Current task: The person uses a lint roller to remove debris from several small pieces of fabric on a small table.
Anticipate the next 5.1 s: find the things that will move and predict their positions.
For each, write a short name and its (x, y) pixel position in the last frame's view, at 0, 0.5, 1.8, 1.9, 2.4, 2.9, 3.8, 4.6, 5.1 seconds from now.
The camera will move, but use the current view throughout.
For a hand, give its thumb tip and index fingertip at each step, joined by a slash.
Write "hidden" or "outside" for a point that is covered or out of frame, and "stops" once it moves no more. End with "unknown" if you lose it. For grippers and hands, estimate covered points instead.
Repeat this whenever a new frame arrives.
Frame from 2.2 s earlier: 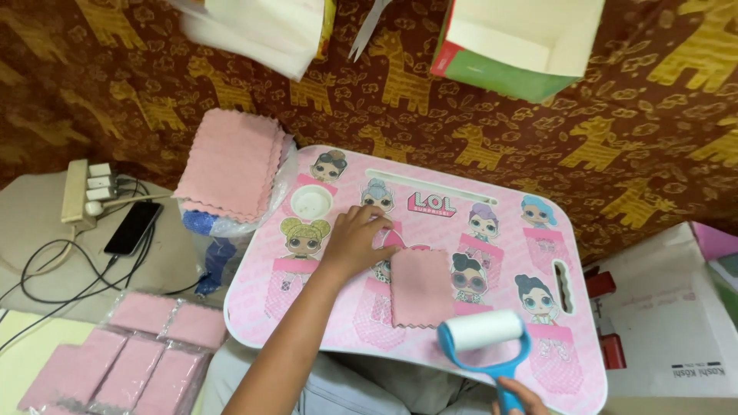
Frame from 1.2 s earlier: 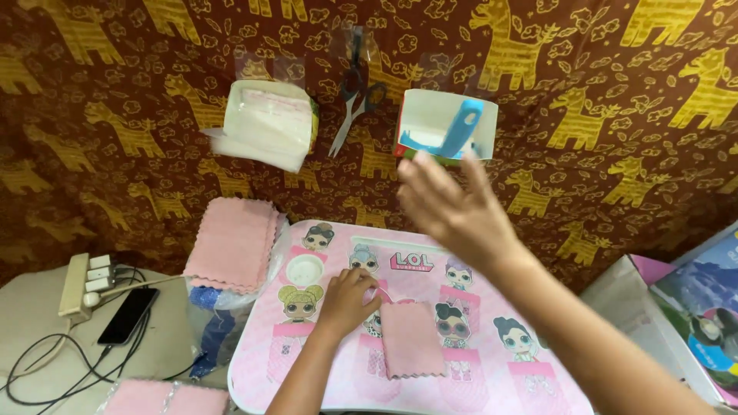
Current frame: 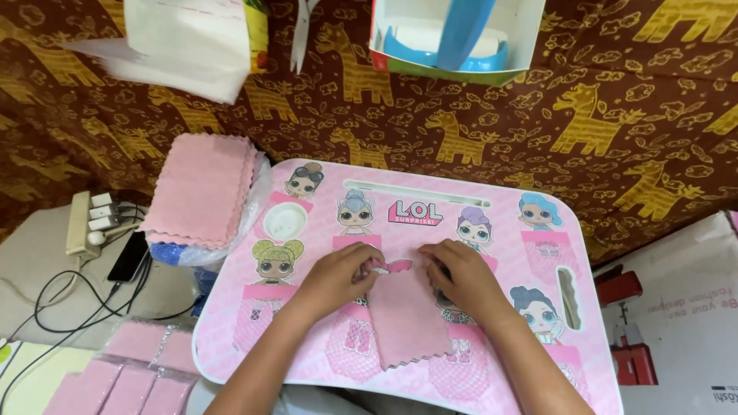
pink scalloped cloth: (407, 316) (409, 316) (403, 266) (401, 265) (401, 264) (401, 262) (402, 262) (400, 274) (399, 283)
left hand: (371, 280)/(378, 266) (371, 288)/(366, 280) (374, 242)/(380, 234) (373, 244)/(379, 236) (367, 257)/(376, 249) (366, 271)/(374, 268) (371, 285)/(369, 280) (369, 264)/(364, 261) (366, 259)/(362, 258)
right hand: (428, 262)/(420, 251) (423, 271)/(416, 264) (436, 244)/(435, 234) (433, 246)/(432, 236) (430, 256)/(429, 246) (433, 275)/(427, 266) (432, 284)/(426, 277) (428, 263)/(419, 256) (436, 259)/(422, 250)

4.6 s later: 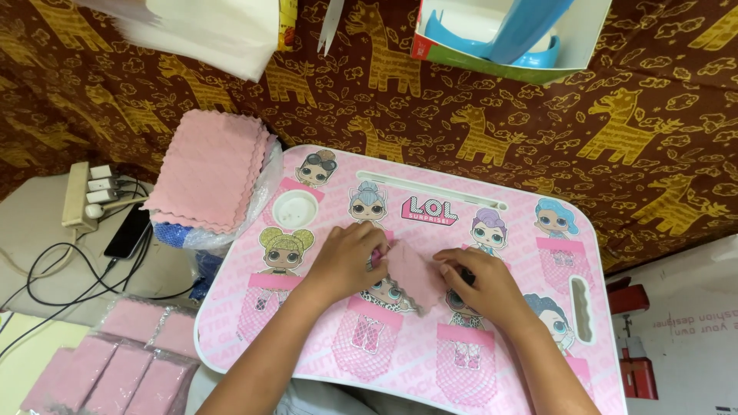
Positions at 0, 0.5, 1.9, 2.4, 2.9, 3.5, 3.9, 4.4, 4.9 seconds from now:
blue lint roller: (502, 41) (502, 41) outside (524, 307) (433, 306) (447, 324) (405, 288) (442, 310) (415, 290)
pink scalloped cloth: (414, 276) (412, 284) (398, 295) (399, 295) (391, 286) (398, 292) (400, 308) (393, 293) (400, 314)
right hand: (445, 267)/(436, 258) (453, 262)/(439, 253) outside (565, 393)/(572, 353) (457, 348)/(451, 332) (473, 372)/(466, 349) (430, 325)/(423, 303) (474, 345)/(465, 322) (454, 316)/(441, 300)

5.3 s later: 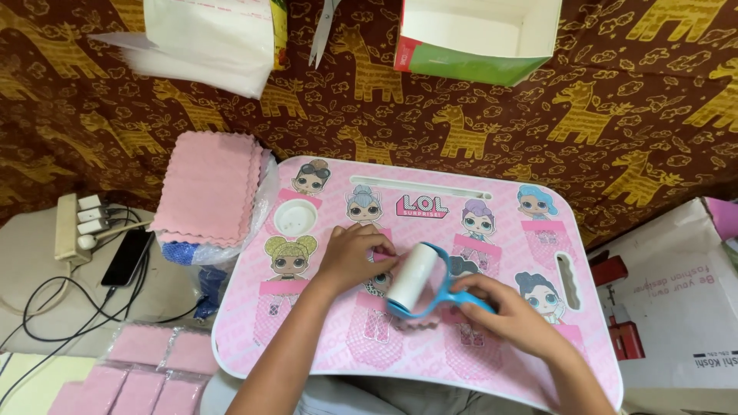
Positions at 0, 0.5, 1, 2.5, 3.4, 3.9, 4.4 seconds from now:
blue lint roller: (426, 286) (450, 337) (435, 293) (422, 280) (433, 283) (424, 281) (443, 334)
pink scalloped cloth: (417, 304) (414, 288) (416, 298) (420, 297) (428, 297) (421, 292) (421, 271)
right hand: (463, 310)/(450, 290) (476, 392)/(474, 361) (449, 348)/(451, 316) (468, 298)/(451, 282) (477, 313)/(459, 293) (455, 323)/(445, 301) (456, 364)/(458, 337)

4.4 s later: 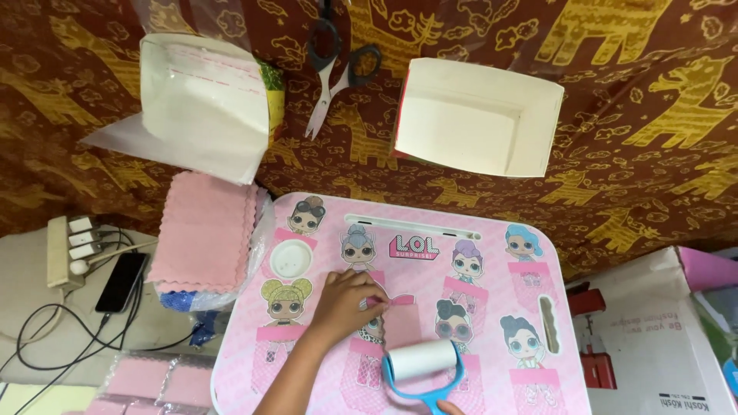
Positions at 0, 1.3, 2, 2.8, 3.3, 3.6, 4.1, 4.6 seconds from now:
blue lint roller: (424, 373) (426, 381) (430, 344) (408, 333) (429, 348) (404, 332) (439, 393) (490, 354)
pink scalloped cloth: (404, 330) (402, 337) (398, 331) (406, 347) (398, 338) (399, 350) (399, 344) (402, 354)
left hand: (388, 307)/(385, 303) (387, 308)/(383, 303) (386, 308)/(383, 302) (376, 307)/(382, 301) (382, 315)/(380, 302) (381, 310)/(380, 300) (379, 301)/(381, 293) (408, 351)/(422, 338)
right hand: (435, 405)/(439, 376) outside/(450, 398) (476, 374)/(454, 350) (451, 357)/(431, 338) (476, 377)/(452, 356) (439, 364)/(424, 342) outside (504, 412)/(506, 385)

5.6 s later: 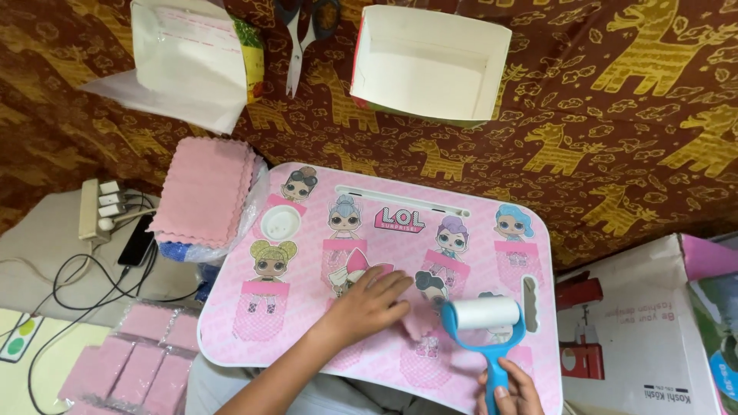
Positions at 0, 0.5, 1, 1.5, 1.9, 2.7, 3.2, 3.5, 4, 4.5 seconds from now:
blue lint roller: (487, 329) (418, 319) (434, 343) (385, 292) (418, 303) (408, 296) (419, 305) (408, 301) (428, 330) (396, 290)
pink scalloped cloth: (409, 319) (406, 295) (397, 300) (391, 311) (380, 291) (388, 303) (379, 290) (397, 313) (387, 295) (390, 314)
left hand: (397, 307)/(396, 303) (370, 301)/(387, 281) (357, 299)/(374, 273) (347, 293)/(358, 270) (359, 295)/(362, 273) (348, 292)/(361, 275) (350, 296)/(365, 279) (349, 297)/(364, 279) (352, 296)/(369, 278) (346, 293)/(362, 269)
right hand: (498, 391)/(501, 363) (444, 367)/(436, 343) (463, 390)/(457, 367) (423, 315)/(410, 299) (455, 325)/(441, 311) (446, 321)/(430, 305) (461, 334)/(445, 315) (442, 328)/(430, 310) (457, 371)/(451, 349) (417, 333)/(414, 310)

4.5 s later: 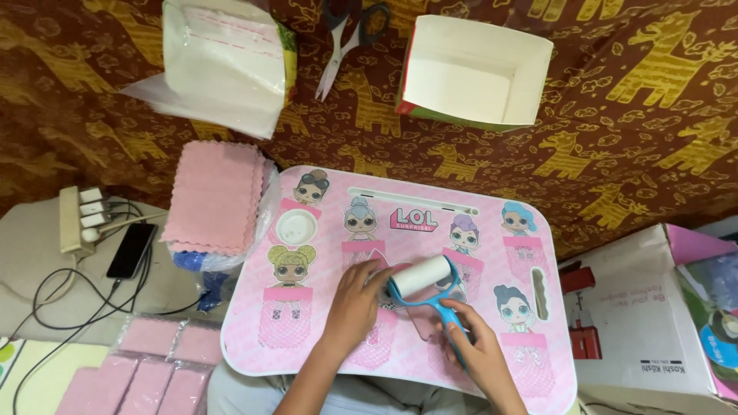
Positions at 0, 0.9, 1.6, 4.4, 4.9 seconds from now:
blue lint roller: (426, 288) (418, 285) (531, 284) (485, 107) (485, 107)
pink scalloped cloth: (424, 311) (424, 314) (428, 304) (429, 291) (429, 291)
clear plastic bag: hidden hidden hidden (250, 73) (402, 236)
left hand: (378, 293)/(394, 268) (374, 293)/(386, 273) (398, 299)/(405, 276) (226, 58)/(242, 41) (409, 273)/(418, 265)
right hand: (450, 328)/(443, 306) (448, 320)/(437, 298) (541, 361)/(559, 327) unknown

